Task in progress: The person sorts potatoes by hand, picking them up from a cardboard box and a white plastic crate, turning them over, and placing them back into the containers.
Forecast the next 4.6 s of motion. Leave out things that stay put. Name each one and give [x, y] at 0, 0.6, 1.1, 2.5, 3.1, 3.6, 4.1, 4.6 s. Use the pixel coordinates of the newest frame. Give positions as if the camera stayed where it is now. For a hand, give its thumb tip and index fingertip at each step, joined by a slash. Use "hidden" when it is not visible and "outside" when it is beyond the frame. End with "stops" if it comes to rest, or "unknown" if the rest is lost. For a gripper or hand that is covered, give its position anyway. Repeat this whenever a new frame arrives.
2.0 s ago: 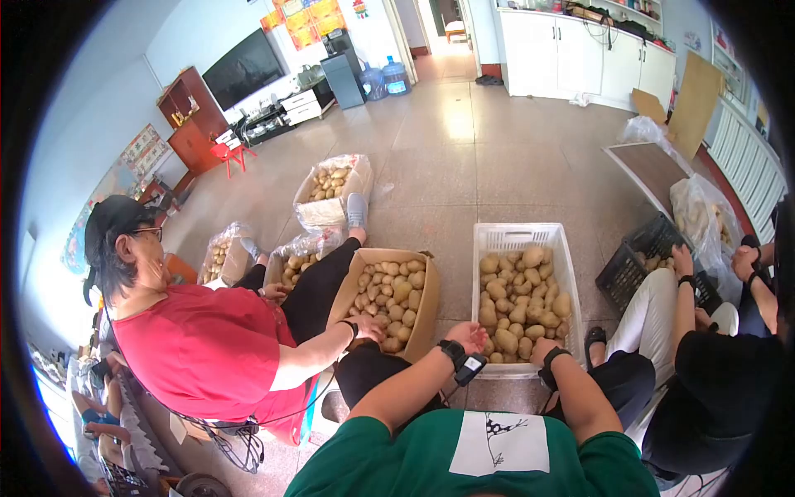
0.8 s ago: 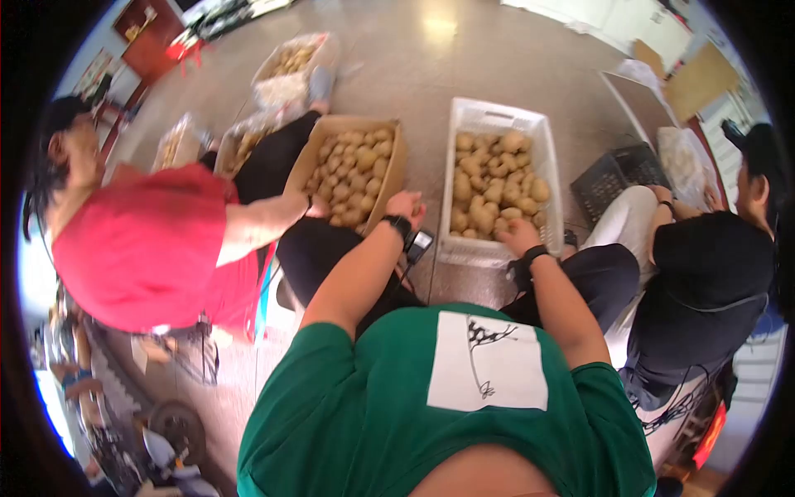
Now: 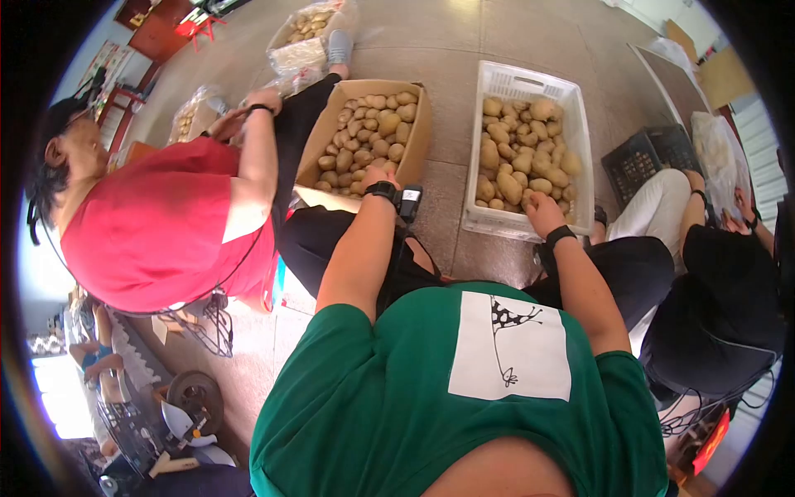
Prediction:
left hand: [383, 160]/[383, 166] [400, 167]/[382, 173] [455, 154]/[461, 161] [466, 157]/[466, 163] [400, 158]/[398, 164] [380, 181]/[375, 183] [401, 161]/[406, 163] [444, 158]/[446, 162]
right hand: [529, 205]/[532, 196] [531, 207]/[536, 197] [518, 210]/[524, 194] [507, 194]/[509, 181] [498, 205]/[502, 197] [495, 205]/[498, 200] [496, 203]/[499, 199] [503, 194]/[509, 176]

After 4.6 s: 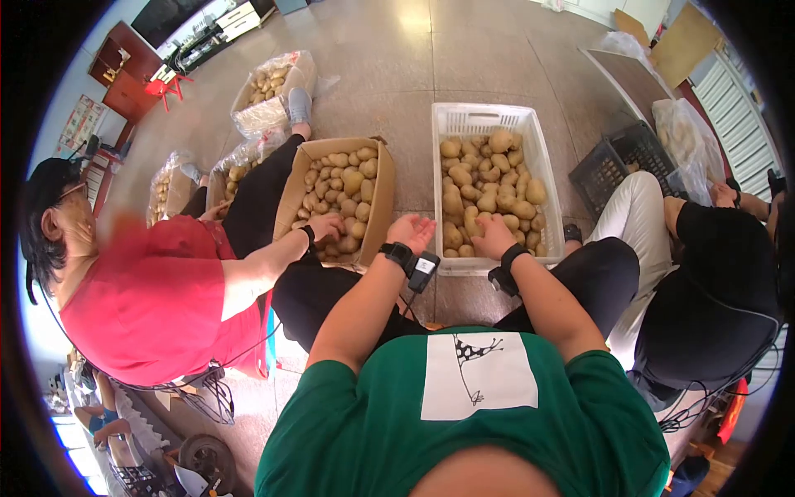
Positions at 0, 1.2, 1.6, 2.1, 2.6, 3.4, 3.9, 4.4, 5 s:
oval brown potato: hidden [432, 230] [392, 232] [355, 234] [336, 246] hidden hidden hidden hidden
left hand: [414, 215]/[417, 218] [427, 210]/[434, 214] [384, 215]/[387, 221] [338, 232]/[349, 235] [353, 231]/[359, 224] [417, 171]/[422, 170] [445, 179]/[448, 183] [443, 183]/[446, 187] [444, 185]/[447, 190]
right hand: [476, 240]/[479, 221] [447, 233]/[441, 220] [457, 238]/[453, 231] [456, 250]/[454, 242] [458, 252]/[457, 244] [522, 186]/[521, 175] [528, 198]/[532, 183] [525, 201]/[531, 186] [514, 209]/[510, 201]

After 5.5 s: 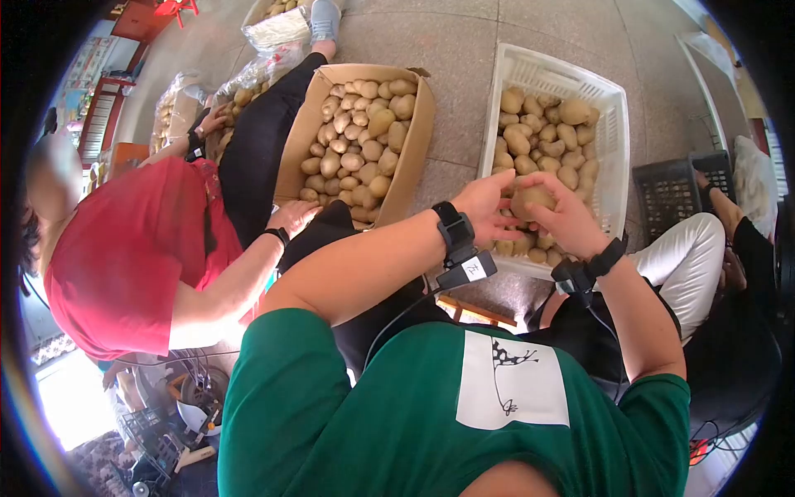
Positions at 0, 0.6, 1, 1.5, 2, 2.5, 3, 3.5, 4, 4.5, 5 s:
round tan potato: [532, 203] [466, 190] [396, 180] [368, 180] [351, 177] hidden hidden hidden hidden hidden hidden
long tan potato: hidden hidden hidden hidden [550, 232] [550, 232] [555, 218] [525, 211] [469, 209] [420, 188] [387, 185]
left hand: [512, 175]/[514, 189] [480, 166]/[475, 171] [400, 159]/[400, 161] [380, 188]/[378, 183] [376, 170]/[382, 169] [437, 165]/[426, 167] [446, 168]/[443, 171] [475, 178]/[474, 182] [483, 182]/[473, 174] [426, 166]/[420, 169] [391, 166]/[389, 171]
right hand: [531, 209]/[527, 190] [528, 221]/[523, 200] [537, 229]/[534, 214] [540, 241]/[538, 224] [554, 229]/[557, 207] [551, 222]/[562, 194] [552, 225]/[558, 200] [524, 215]/[526, 185] [507, 232]/[498, 199] [515, 230]/[509, 206] [520, 235]/[515, 216]

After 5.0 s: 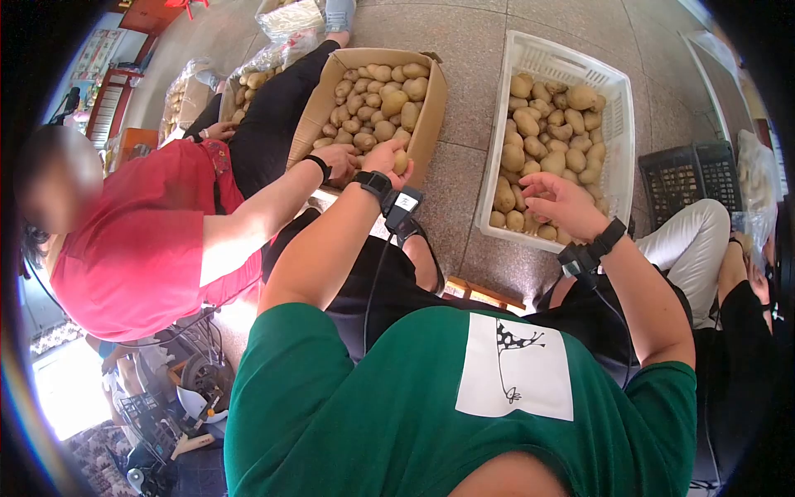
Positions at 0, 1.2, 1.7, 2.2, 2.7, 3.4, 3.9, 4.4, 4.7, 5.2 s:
long tan potato: [399, 160] [364, 140] stops
large pear-shaped potato: hidden [592, 186] [590, 187] [583, 183] [568, 187] [519, 175] [475, 179] [414, 150] [381, 159] [350, 143]
left hand: [403, 141]/[401, 147] [399, 141]/[403, 140] [438, 137]/[437, 140] [440, 139]/[440, 140] [438, 140]/[440, 141] [486, 141]/[488, 155] [492, 151]/[496, 159] [423, 127]/[422, 132] [386, 136]/[386, 144] [363, 147]/[359, 143]
right hand: [531, 203]/[525, 186] [530, 218]/[528, 203] [549, 195]/[546, 175] [578, 199]/[577, 192] [573, 203]/[564, 187] [527, 170]/[520, 162] [514, 180]/[501, 162] [520, 189]/[512, 172] [523, 194]/[516, 180] [521, 200]/[518, 183]

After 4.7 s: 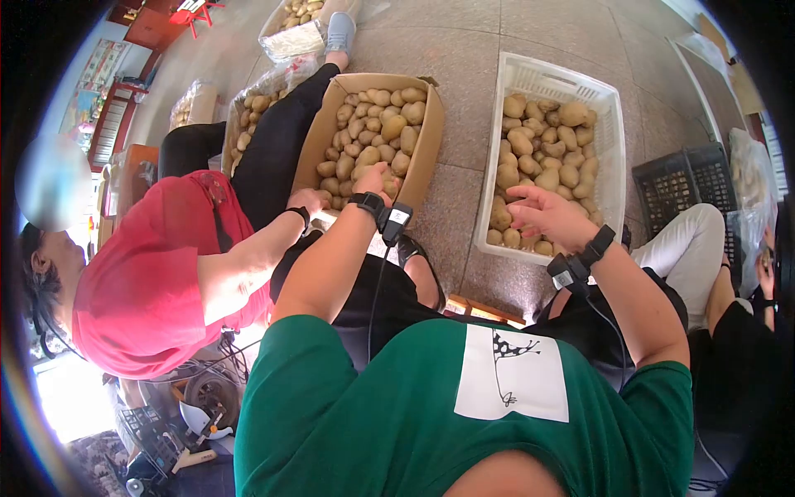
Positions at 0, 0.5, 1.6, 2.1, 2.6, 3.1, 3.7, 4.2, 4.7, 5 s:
large pear-shaped potato: [383, 181] [352, 166] [336, 194] stops
oblong tan potato: hidden hidden [529, 222] [529, 230] [513, 188] [439, 185] [387, 181] hidden hidden hidden
left hand: [387, 160]/[387, 167] [365, 170]/[362, 166] [456, 172]/[459, 171] [459, 174]/[461, 174] [467, 171]/[470, 179] [451, 170]/[445, 166] [394, 175]/[395, 175] [392, 183]/[376, 192] [426, 168]/[425, 166] [443, 174]/[439, 170]
right hand: [516, 210]/[510, 197] [515, 215]/[512, 200] [530, 240]/[527, 214] [528, 244]/[531, 235] [511, 179]/[506, 186] [507, 182]/[491, 188] [513, 197]/[503, 204] [513, 202]/[509, 211] [517, 187]/[522, 168] [508, 189]/[508, 165]

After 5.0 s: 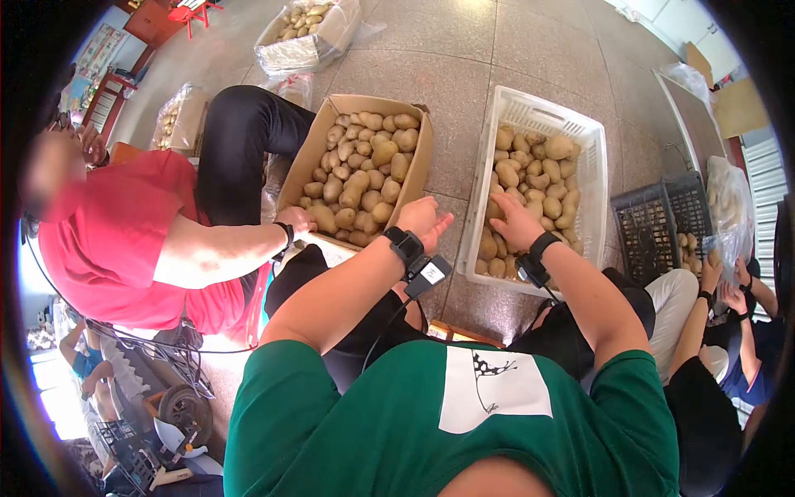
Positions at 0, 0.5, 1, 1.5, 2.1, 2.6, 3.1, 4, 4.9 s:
small dark potato: hidden [494, 222] [494, 234] [456, 234] [377, 211] hidden hidden hidden hidden
large knobbly potato: hidden [571, 252] [571, 252] [571, 252] [571, 252] [571, 252] [559, 229] [554, 234] [518, 250]
left hand: [437, 204]/[430, 199] [436, 203]/[432, 203] [450, 209]/[449, 210] [464, 209]/[470, 217] [377, 197]/[370, 192] [371, 213]/[360, 215] [401, 196]/[405, 192] [425, 204]/[421, 197] [466, 209]/[470, 218]
right hand: [496, 219]/[497, 197] [495, 244]/[492, 225] [491, 235]/[490, 226] [477, 240]/[470, 224] [499, 251]/[495, 240] [506, 260]/[506, 246] [546, 227]/[551, 205] [533, 247]/[550, 229] [493, 225]/[495, 226]

